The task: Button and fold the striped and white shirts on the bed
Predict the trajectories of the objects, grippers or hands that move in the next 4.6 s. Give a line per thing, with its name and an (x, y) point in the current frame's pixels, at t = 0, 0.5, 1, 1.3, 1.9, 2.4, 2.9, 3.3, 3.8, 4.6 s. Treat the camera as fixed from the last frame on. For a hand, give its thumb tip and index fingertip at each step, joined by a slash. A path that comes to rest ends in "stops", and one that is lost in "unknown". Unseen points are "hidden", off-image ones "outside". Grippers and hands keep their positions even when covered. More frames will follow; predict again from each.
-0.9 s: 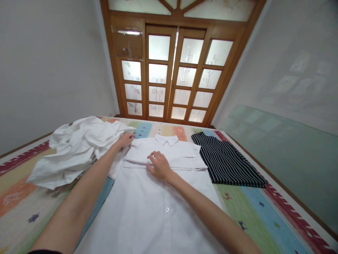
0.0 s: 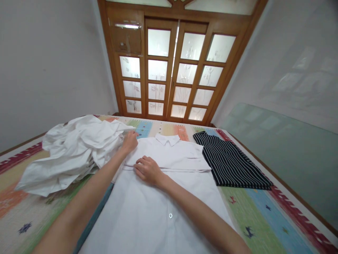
white button-up shirt: (164, 198) (167, 194) (166, 195) (166, 195) (167, 198) (167, 205) (168, 213) (168, 220) (169, 224) (169, 223)
left hand: (135, 139)/(139, 137) (149, 155)/(147, 148) (144, 149)/(137, 144) (153, 156)/(154, 153) (152, 172)/(153, 162) (123, 191)/(121, 176) (117, 200)/(121, 183) (106, 214)/(114, 195) (108, 212)/(108, 203) (117, 201)/(115, 199)
right hand: (135, 169)/(135, 168) (182, 156)/(186, 150) unknown

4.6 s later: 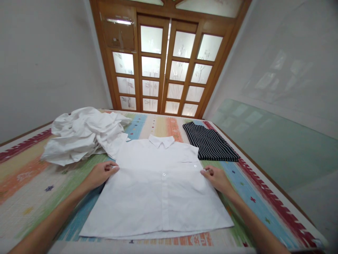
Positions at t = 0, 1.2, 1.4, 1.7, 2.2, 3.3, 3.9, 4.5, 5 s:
white button-up shirt: (160, 182) (159, 179) (159, 175) (159, 165) (159, 168) (159, 162) (158, 161) (159, 160) (160, 163)
left hand: (120, 168)/(118, 169) (109, 173)/(116, 170) (113, 165)/(118, 164) (117, 156)/(119, 157) (118, 169)/(124, 159) (131, 144)/(127, 151) (126, 141)/(123, 140) (121, 163)/(117, 156) (119, 170)/(115, 164)
right hand: (201, 170)/(203, 173) (210, 175)/(205, 175) (207, 167)/(203, 167) (200, 157)/(198, 157) (201, 164)/(197, 158) (189, 147)/(189, 142) (195, 144)/(195, 145) (201, 167)/(203, 162) (204, 179)/(205, 173)

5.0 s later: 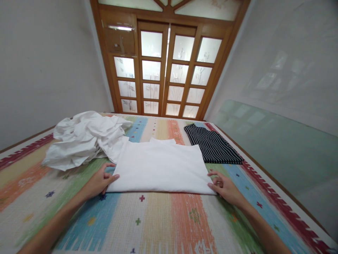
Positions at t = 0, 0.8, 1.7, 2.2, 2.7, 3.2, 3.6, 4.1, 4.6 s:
white button-up shirt: (161, 167) (159, 167) (160, 166) (164, 170) (161, 170) (161, 169) (161, 169) (167, 167) (161, 175)
left hand: (120, 174)/(116, 169) (171, 195)/(174, 177) (170, 193)/(170, 177) (149, 170)/(151, 165) (143, 154)/(137, 147) (144, 155)/(144, 149) (143, 148)/(143, 146) (138, 139)/(136, 141) (139, 155)/(137, 151)
right hand: (208, 183)/(208, 177) (160, 160)/(157, 153) (162, 149)/(165, 139) (177, 155)/(181, 140) (183, 157)/(189, 145) (183, 158)/(182, 150) (186, 151)/(186, 148) (201, 144)/(199, 143) (179, 155)/(177, 152)

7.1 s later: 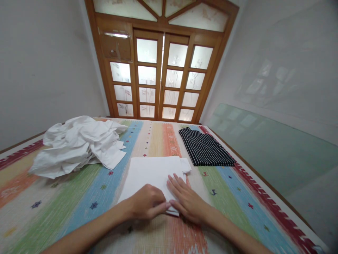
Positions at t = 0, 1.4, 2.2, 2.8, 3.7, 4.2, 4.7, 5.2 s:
white button-up shirt: (155, 181) (157, 188) (190, 150) (212, 141) (208, 143) (208, 146) stops
white button-up shirt: (84, 139) (84, 139) (84, 139) (84, 139) (84, 139) (86, 138) (87, 142) (96, 130)
left hand: (168, 204)/(166, 207) (145, 178)/(142, 175) (168, 155)/(165, 142) (199, 147)/(193, 145) (195, 161)/(195, 157) (106, 140)/(98, 129) (98, 132)/(92, 135) (149, 106)/(148, 109)
right hand: (172, 203)/(165, 183) (174, 176)/(176, 176) (192, 148)/(189, 143) (216, 144)/(218, 141) (206, 147)/(210, 143) (198, 149)/(202, 146) unknown

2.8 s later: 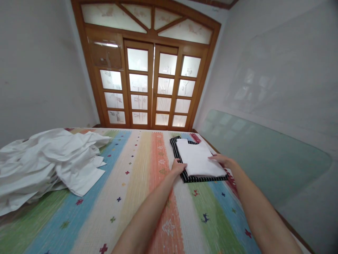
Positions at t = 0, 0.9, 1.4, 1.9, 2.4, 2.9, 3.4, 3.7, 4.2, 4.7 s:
white button-up shirt: (199, 159) (196, 159) (193, 166) stops
white button-up shirt: (53, 157) (53, 157) (54, 157) (54, 163) (53, 154) (99, 159) (101, 160) (100, 173) (108, 174) (122, 202)
left hand: (189, 161)/(183, 157) (184, 178)/(185, 173) (79, 158)/(70, 146) (69, 150)/(59, 155) (126, 120)/(125, 124) (138, 172)/(141, 163) (122, 171)/(121, 178) (144, 201)/(145, 201) (104, 191)/(104, 178) (144, 203)/(145, 200)
right hand: (207, 155)/(209, 152) (197, 159)/(202, 154) (189, 161)/(194, 157) unknown

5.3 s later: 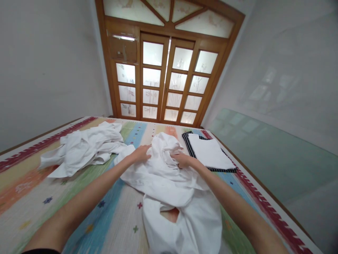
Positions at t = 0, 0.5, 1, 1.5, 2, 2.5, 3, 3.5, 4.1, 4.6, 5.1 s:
white button-up shirt: (169, 187) (162, 187) (167, 186) (169, 187) (170, 187) (167, 179) (159, 181) (161, 174) (159, 172) (156, 184) (158, 175)
left hand: (150, 155)/(152, 151) (163, 168)/(154, 174) (162, 154)/(172, 144) (179, 154)/(176, 150) (161, 147)/(154, 143) (146, 124)/(144, 125) (136, 120)/(134, 114) (130, 105)/(127, 108) (135, 107)/(130, 108) (129, 143)/(125, 141) (136, 127)/(134, 128)
right hand: (181, 167)/(168, 158) (174, 148)/(171, 144) (178, 152)/(173, 144) (184, 148)/(179, 141) (192, 149)/(192, 149) (195, 146)/(193, 142) (196, 144)/(194, 145) (203, 116)/(203, 120) (195, 109)/(197, 111) (189, 145)/(190, 148) (191, 130)/(192, 125)

